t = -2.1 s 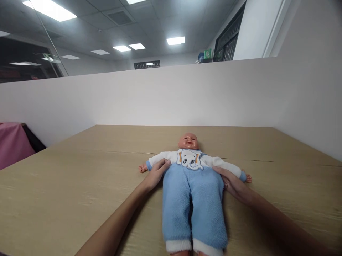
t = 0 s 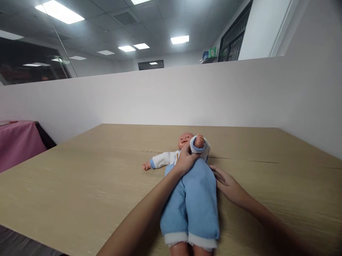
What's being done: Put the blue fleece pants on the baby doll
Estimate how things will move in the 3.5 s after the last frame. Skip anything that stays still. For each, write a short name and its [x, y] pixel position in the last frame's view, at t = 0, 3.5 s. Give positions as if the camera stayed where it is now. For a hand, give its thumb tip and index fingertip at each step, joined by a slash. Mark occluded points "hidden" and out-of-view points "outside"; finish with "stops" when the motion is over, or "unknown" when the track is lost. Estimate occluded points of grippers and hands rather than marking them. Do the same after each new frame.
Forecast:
baby doll in blue and white fleece outfit: [192, 178] [175, 171]
left hand: [202, 153]/[199, 140] [172, 136]/[175, 135]
right hand: [211, 176]/[207, 168] [224, 186]/[227, 191]

